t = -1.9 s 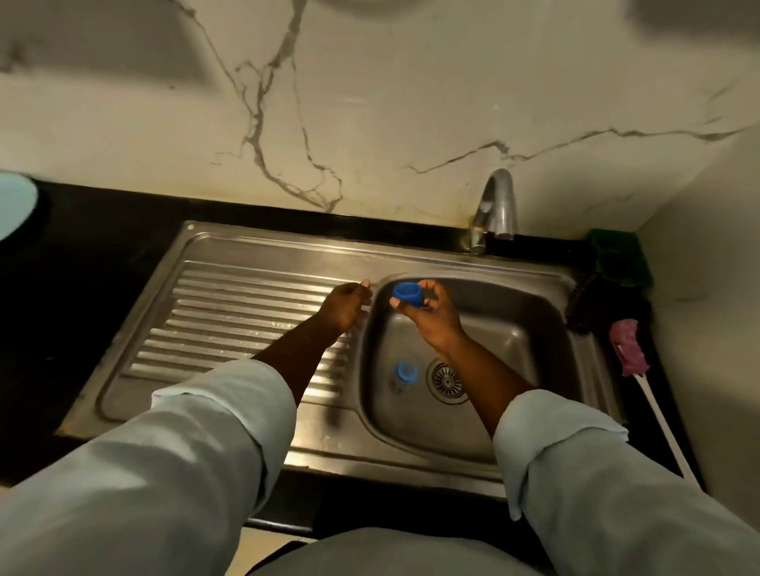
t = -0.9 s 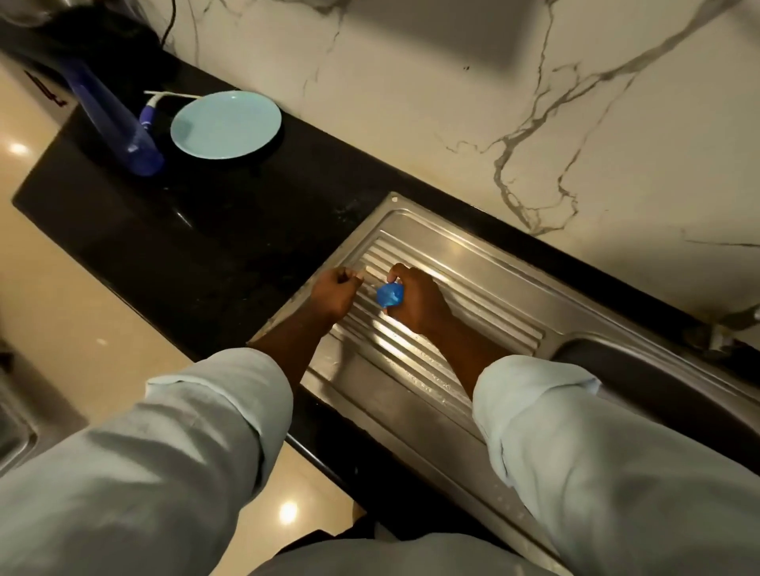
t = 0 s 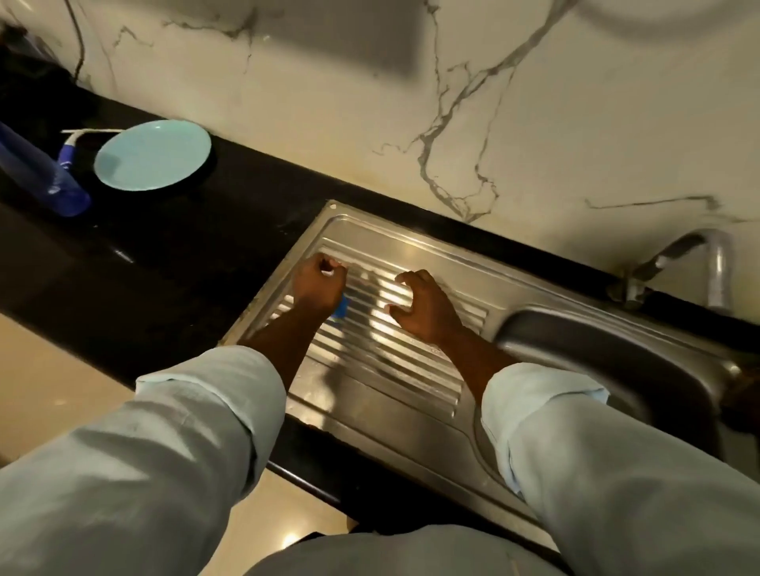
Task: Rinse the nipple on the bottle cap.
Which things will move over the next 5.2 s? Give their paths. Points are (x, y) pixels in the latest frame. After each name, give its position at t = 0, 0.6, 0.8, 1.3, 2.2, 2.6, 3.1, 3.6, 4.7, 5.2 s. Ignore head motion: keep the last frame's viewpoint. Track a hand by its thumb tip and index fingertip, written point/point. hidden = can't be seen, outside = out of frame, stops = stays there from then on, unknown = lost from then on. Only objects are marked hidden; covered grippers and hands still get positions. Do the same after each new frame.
bottle nipple with light blue ring: (512, 409) (512, 409) (512, 409) (514, 406) (584, 389) (578, 382) (571, 391) (588, 385) (604, 400) (623, 361)
clear plastic nipple cover: (499, 415) (499, 415) (499, 415) (522, 406) (570, 388) (560, 386) (559, 388) (555, 387) (525, 416) (518, 421)
left hand: (344, 264)/(338, 272) (506, 314)/(501, 315) (518, 347)/(522, 346) (501, 375)/(513, 370) (577, 407)/(574, 374) (562, 407)/(564, 377) (563, 414)/(561, 377) (547, 411)/(546, 376) (518, 447)/(516, 397) (603, 320)/(596, 320)
right hand: (387, 310)/(396, 282) (539, 374)/(548, 357) (526, 403)/(537, 385) (503, 418)/(510, 394) (588, 374)/(590, 395) (571, 385)/(585, 364) (573, 374)/(585, 398) (580, 394)/(591, 379) (584, 410)/(616, 385) (605, 374)/(640, 346)

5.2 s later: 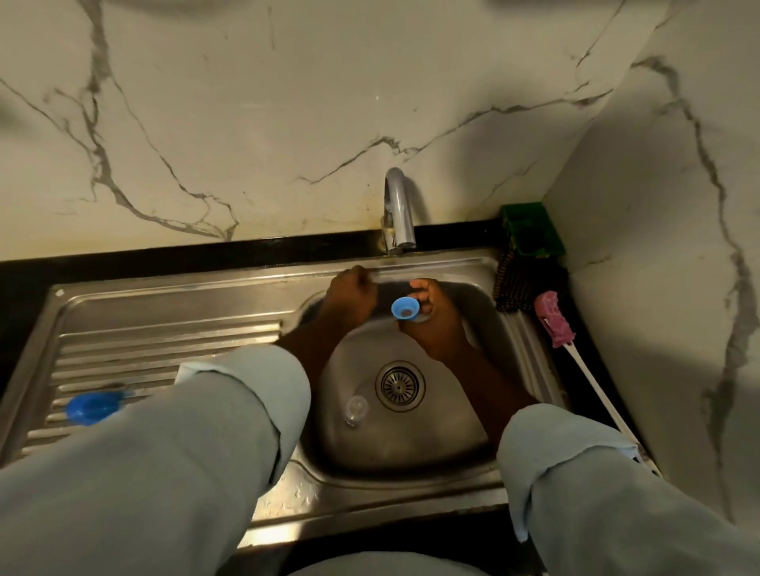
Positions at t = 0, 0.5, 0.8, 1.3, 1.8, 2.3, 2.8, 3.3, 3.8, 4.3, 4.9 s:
bottle nipple with light blue ring: (405, 309) (407, 293) (403, 294) (401, 298) (395, 293) (397, 294) (389, 291) (386, 300) (387, 290) (396, 287) (405, 301)
left hand: (373, 282)/(369, 284) (398, 241)/(387, 246) (393, 247)/(388, 247) (389, 245)/(390, 246) (382, 241)/(386, 241) (388, 241)/(388, 239) (381, 294)/(398, 297) (382, 279)/(391, 307) (383, 274)/(392, 294) (388, 272)/(402, 296) (394, 297)/(388, 299)
right hand: (396, 328)/(413, 288) (394, 306)/(405, 286) (389, 311)/(402, 287) (389, 314)/(401, 292) (384, 309)/(397, 288) (384, 309)/(397, 290) (395, 296)/(400, 298) (387, 313)/(383, 298) (382, 295)/(375, 300) (395, 293)/(394, 294) (405, 283)/(394, 294)

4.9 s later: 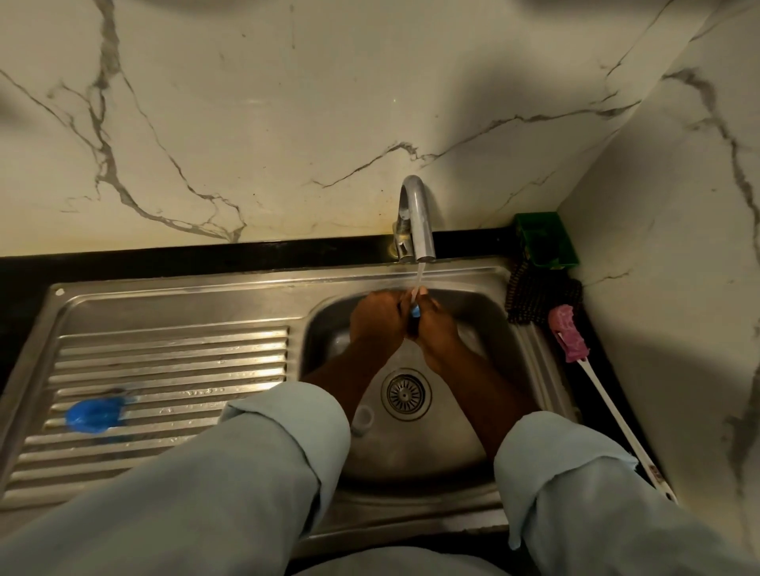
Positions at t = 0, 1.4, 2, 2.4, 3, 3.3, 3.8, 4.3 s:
bottle nipple with light blue ring: (416, 310) (402, 315) (407, 311) (397, 318) (400, 298) (408, 317) (404, 308) (401, 310)
left hand: (405, 305)/(398, 307) (404, 289)/(407, 304) (404, 299)/(411, 303) (403, 294)/(405, 309) (391, 288)/(399, 296) (399, 310)/(410, 316) (399, 309)/(404, 308) (397, 304)/(404, 310)
right hand: (417, 291)/(404, 302) (413, 303)/(411, 306) (413, 285)/(410, 302) (406, 304)/(408, 300) (391, 302)/(405, 310) (398, 321)/(393, 308) (409, 301)/(399, 307) (402, 316)/(400, 304)

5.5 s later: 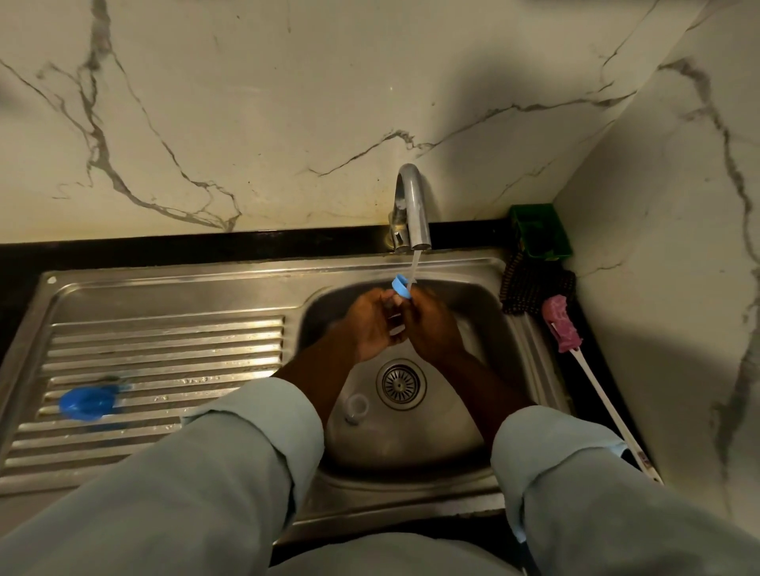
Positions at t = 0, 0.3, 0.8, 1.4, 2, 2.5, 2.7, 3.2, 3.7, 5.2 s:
bottle nipple with light blue ring: (401, 287) (398, 289) (388, 296) (382, 290) (401, 292) (404, 296) (404, 317) (402, 303) (400, 290) (369, 277)
left hand: (393, 296)/(411, 301) (393, 284)/(407, 293) (388, 282)/(402, 306) (380, 273)/(391, 302) (397, 284)/(407, 291) (400, 282)/(408, 309) (405, 294)/(417, 296) (400, 283)/(409, 301) (393, 282)/(409, 292) (361, 266)/(379, 287)
right hand: (405, 299)/(403, 285) (397, 299)/(390, 302) (399, 321)/(396, 298) (394, 319)/(391, 291) (393, 303)/(387, 300) (409, 330)/(399, 299) (400, 309)/(398, 311) (393, 333)/(386, 314) (404, 307)/(412, 297) unknown

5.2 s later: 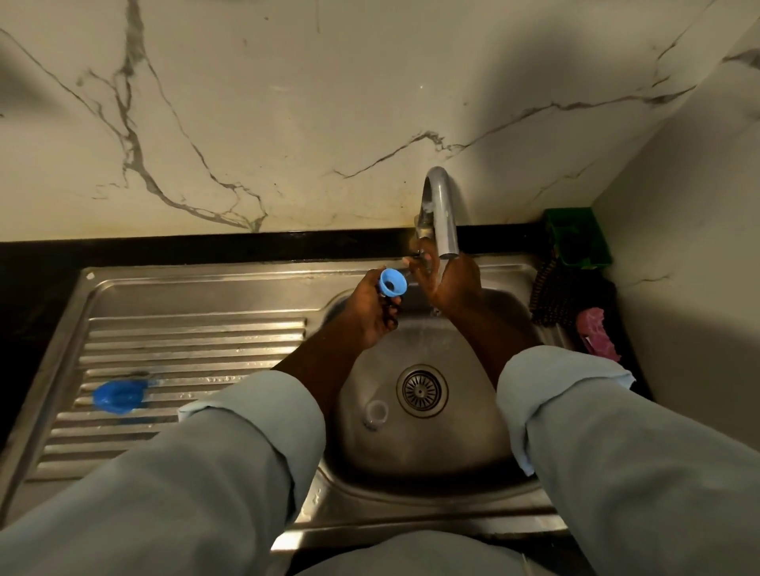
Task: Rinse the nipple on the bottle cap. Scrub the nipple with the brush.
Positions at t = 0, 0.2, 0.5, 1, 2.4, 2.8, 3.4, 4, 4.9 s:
bottle nipple with light blue ring: (392, 283) (391, 277) (397, 278) (412, 300) (438, 311) (418, 311) (406, 295) stops
pink sponge brush with white handle: (597, 336) (597, 336) (597, 336) (597, 336) (461, 325) (525, 347) (460, 389) (467, 374) (450, 387)
left hand: (385, 271)/(402, 293) (384, 266)/(401, 288) (391, 267)/(407, 290) (409, 289)/(422, 310) (444, 297)/(447, 316) (424, 299)/(427, 318) (406, 292)/(415, 295) (414, 287)/(424, 291) (408, 288)/(414, 292)

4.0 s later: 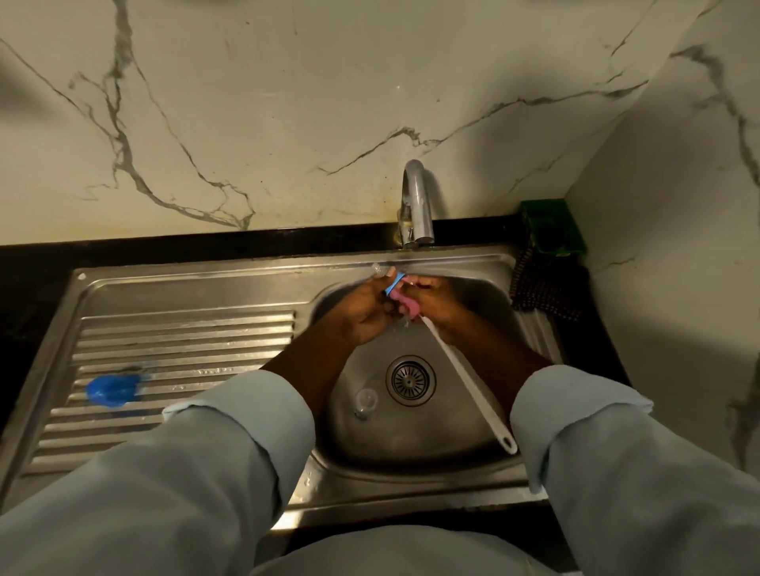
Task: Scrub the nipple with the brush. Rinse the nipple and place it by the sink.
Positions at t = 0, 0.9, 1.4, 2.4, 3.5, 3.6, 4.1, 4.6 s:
bottle nipple with light blue ring: (393, 283) (389, 280) (394, 281) (398, 280) (445, 292) (457, 297) (514, 312) (457, 299)
pink sponge brush with white handle: (449, 355) (432, 367) (448, 359) (437, 372) (524, 384) (526, 291) (581, 313) (589, 356)
left hand: (396, 275)/(406, 279) (391, 275)/(397, 280) (397, 266)/(406, 271) (398, 269)/(409, 279) (455, 274)/(459, 287) (466, 277)/(474, 292) (522, 294)/(534, 312) (461, 281)/(470, 296)
right hand: (393, 288)/(391, 285) (390, 289)/(386, 289) (398, 284)/(395, 287) (396, 285)/(392, 292) (513, 292)/(502, 298) (524, 295)/(517, 294) (573, 310)/(580, 300) (502, 295)/(509, 277)

